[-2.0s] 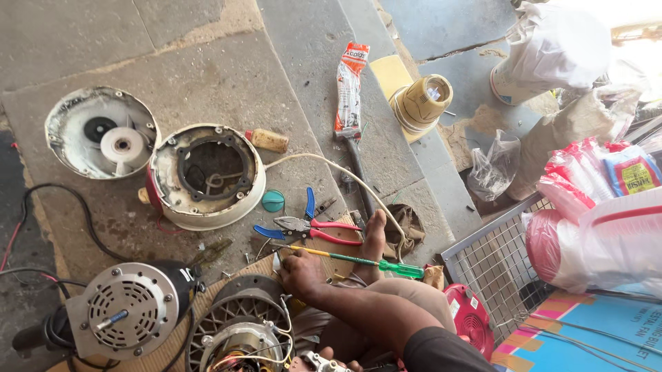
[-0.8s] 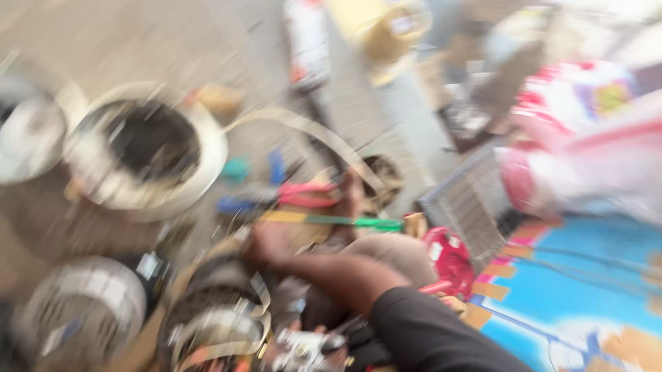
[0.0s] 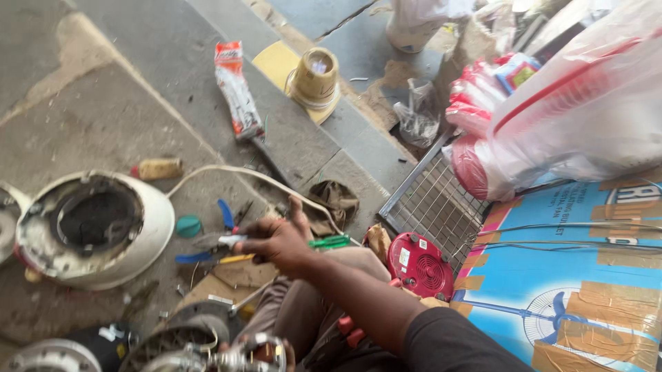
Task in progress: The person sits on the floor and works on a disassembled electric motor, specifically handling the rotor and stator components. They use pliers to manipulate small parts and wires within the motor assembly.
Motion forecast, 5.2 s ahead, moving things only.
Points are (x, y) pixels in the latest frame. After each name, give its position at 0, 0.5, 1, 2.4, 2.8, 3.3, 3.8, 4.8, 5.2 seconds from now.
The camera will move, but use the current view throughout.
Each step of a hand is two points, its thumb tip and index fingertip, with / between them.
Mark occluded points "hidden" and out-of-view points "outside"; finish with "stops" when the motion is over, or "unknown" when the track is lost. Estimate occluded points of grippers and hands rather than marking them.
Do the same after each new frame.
metal motor end bracket: (251, 356) (261, 335) (258, 336) (254, 339) (253, 342) (253, 344) (255, 362) outside outside
small flat metal blade: (232, 241) (298, 273) (268, 327) (266, 337) (262, 337) (267, 330) (269, 341) (268, 362) outside
left hand: (261, 359)/(249, 361) (274, 353)/(259, 334) (274, 354)/(255, 341) (259, 358)/(259, 333) (254, 361)/(255, 338) (263, 361)/(258, 354) outside/(251, 355) outside/(244, 363) outside/(243, 371)
right hand: (241, 245)/(238, 234) (306, 267)/(292, 263) (282, 318)/(265, 315) (282, 327)/(267, 328) (277, 330)/(260, 328) (280, 318)/(267, 317) (282, 327)/(267, 325) (280, 351)/(265, 350) outside

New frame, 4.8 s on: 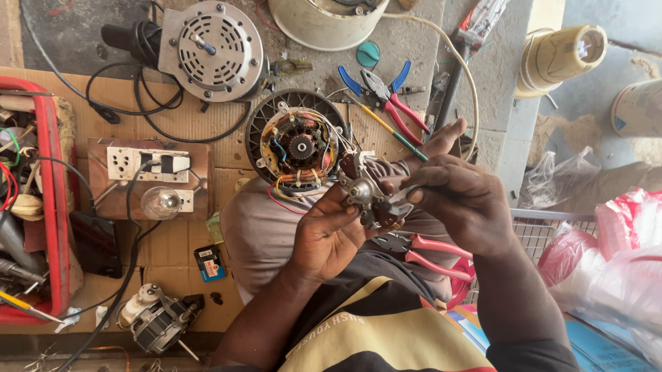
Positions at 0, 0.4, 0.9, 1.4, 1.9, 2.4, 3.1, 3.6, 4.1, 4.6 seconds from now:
metal motor end bracket: (367, 195) (362, 198) (362, 195) (376, 185) (381, 181) (377, 180) (374, 179) (375, 180) (378, 179) (375, 185)
small flat metal blade: (401, 194) (385, 201) (390, 195) (413, 192) (406, 193) (399, 192) (394, 194) (397, 194) (407, 193) (401, 195)
left hand: (353, 208)/(366, 177) (340, 211)/(360, 181) (341, 210)/(361, 178) (371, 202)/(376, 170) (379, 197)/(379, 171) (383, 193)/(375, 170) (383, 192)/(372, 174) (383, 192)/(374, 174) (380, 192)/(375, 173) (373, 202)/(384, 180)
right hand: (411, 198)/(407, 185) (395, 204)/(386, 187) (402, 199)/(394, 184) (425, 197)/(423, 184) (415, 198)/(416, 184) (411, 197)/(409, 183) (408, 199)/(401, 185) (407, 200)/(403, 186) (418, 198)/(415, 184) (413, 199)/(412, 186)

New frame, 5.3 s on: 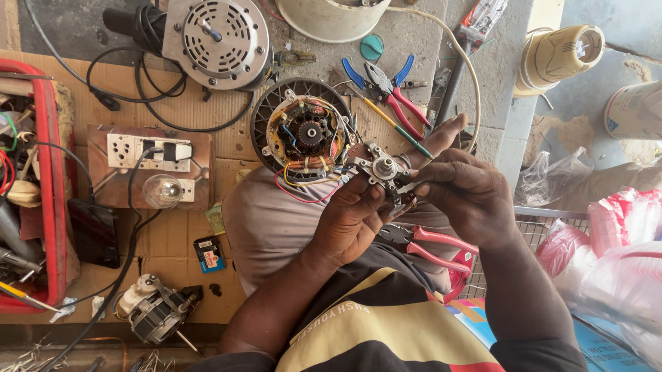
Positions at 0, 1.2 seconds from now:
left hand: (380, 189)/(386, 171) (364, 193)/(386, 169)
right hand: (420, 191)/(417, 176) (407, 194)/(407, 179)

